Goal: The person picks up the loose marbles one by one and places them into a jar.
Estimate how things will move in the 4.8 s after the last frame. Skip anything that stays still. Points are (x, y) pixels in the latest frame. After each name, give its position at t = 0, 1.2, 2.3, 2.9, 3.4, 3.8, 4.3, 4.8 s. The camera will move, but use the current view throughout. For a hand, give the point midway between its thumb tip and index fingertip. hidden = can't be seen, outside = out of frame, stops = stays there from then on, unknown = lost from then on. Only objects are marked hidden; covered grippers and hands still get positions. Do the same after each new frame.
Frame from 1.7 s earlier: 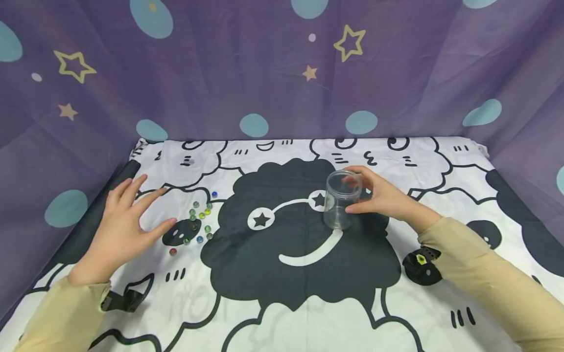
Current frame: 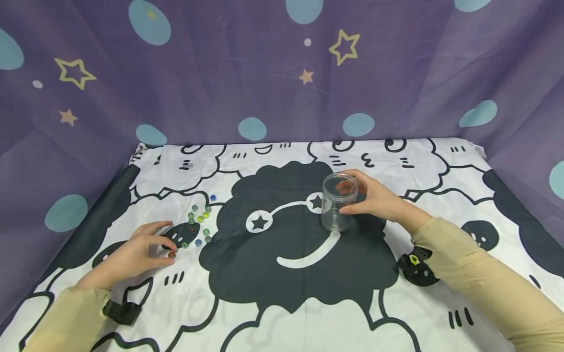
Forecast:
reddish-brown glass marble: (172, 255) (171, 255) (172, 252) (183, 239) (205, 234) (218, 232) (234, 210) (274, 201)
left hand: (169, 259) (169, 260) (166, 258) (178, 245) (198, 239) (213, 234) (230, 214) (269, 205)

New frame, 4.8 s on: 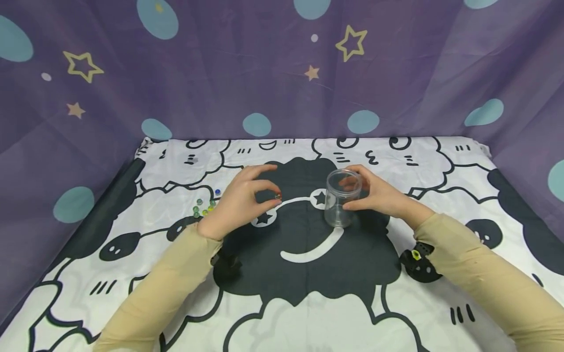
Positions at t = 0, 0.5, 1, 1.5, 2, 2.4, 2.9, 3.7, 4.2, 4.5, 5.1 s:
reddish-brown glass marble: (279, 197) (312, 187) (336, 182) hidden hidden hidden hidden hidden hidden hidden hidden
left hand: (274, 200) (307, 191) (329, 185) (326, 183) (313, 188) (300, 198) (288, 204) (241, 209) (217, 216) (200, 220) (185, 233)

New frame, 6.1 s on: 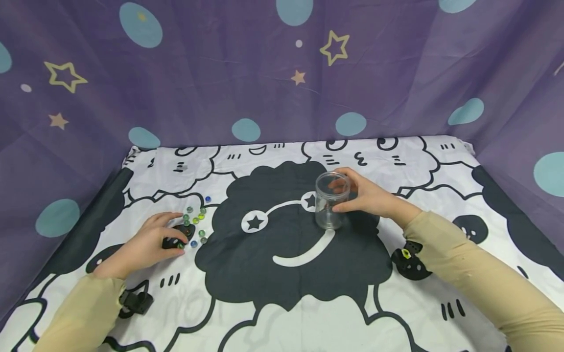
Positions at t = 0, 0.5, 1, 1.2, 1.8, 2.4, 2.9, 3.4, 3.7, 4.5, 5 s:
green glass marble: (180, 245) (180, 245) (180, 245) (180, 245) (180, 244) (179, 238) (189, 231) (205, 223) (213, 220) (244, 198) (272, 187)
left hand: (179, 249) (178, 248) (175, 250) (174, 251) (175, 250) (175, 243) (184, 235) (200, 228) (208, 224) (240, 203) (267, 192)

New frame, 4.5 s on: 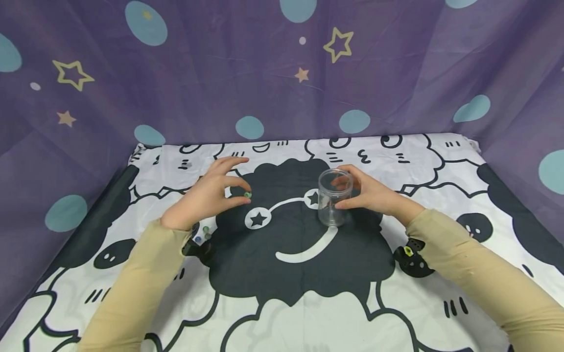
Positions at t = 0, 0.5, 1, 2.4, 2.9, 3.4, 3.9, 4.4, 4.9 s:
green glass marble: (248, 195) (275, 184) (311, 180) (341, 222) stops
left hand: (243, 200) (270, 189) (306, 184) (322, 182) (313, 191) (296, 204) (270, 216) (234, 217) (209, 228)

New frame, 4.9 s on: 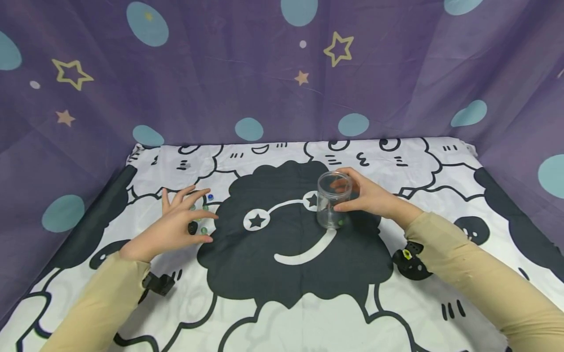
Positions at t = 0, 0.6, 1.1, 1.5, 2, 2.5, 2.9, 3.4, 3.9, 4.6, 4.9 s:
light blue glass marble: (196, 241) (196, 241) (196, 241) (195, 240) (196, 240) (195, 237) (193, 233) (200, 230) (215, 224) (241, 211) (252, 208)
left hand: (208, 229) (189, 240) (188, 243) (190, 244) (190, 243) (190, 241) (188, 237) (195, 234) (209, 228) (234, 215) (245, 211)

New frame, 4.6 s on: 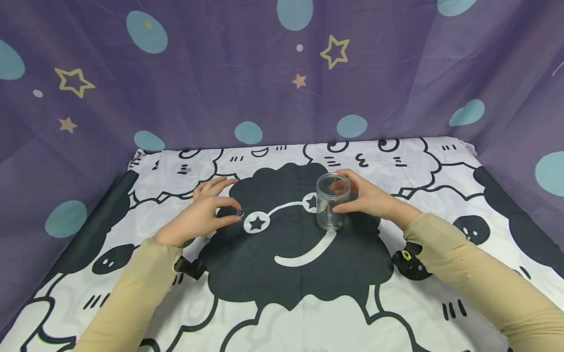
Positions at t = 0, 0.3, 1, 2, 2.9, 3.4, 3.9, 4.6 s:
light blue glass marble: (240, 213) (251, 210) (284, 199) (319, 181) hidden hidden hidden hidden
left hand: (234, 218) (245, 214) (277, 203) (313, 185) (313, 188) (307, 193) (301, 199) (272, 202)

